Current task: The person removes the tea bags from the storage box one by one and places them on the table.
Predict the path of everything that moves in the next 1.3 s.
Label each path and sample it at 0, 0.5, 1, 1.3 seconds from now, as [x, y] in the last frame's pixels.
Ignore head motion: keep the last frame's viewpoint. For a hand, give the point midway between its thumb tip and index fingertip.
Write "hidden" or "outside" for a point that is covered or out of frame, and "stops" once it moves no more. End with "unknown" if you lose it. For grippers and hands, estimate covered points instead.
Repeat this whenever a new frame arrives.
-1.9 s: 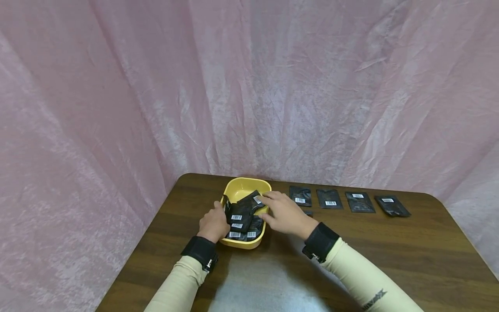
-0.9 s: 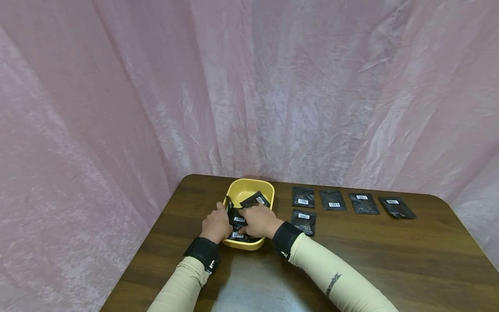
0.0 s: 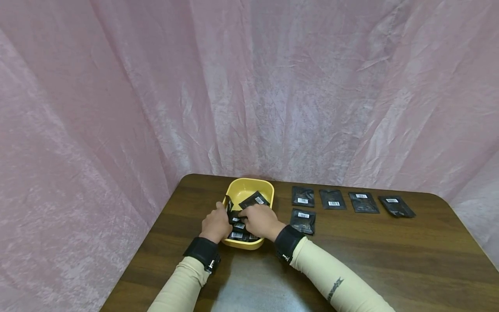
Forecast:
black tea bag packet: [239, 217] [238, 216] [240, 211] [246, 204]
right hand: [238, 217] [239, 216] [240, 209] [247, 205]

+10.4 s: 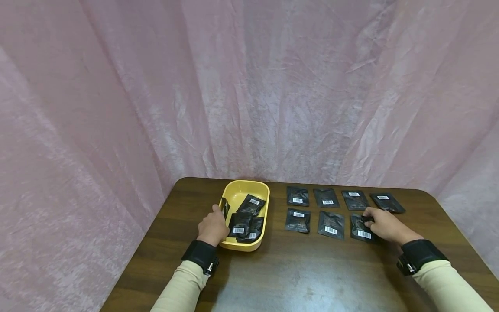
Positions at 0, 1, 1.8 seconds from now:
right hand: [362, 220] [366, 217] [328, 193]

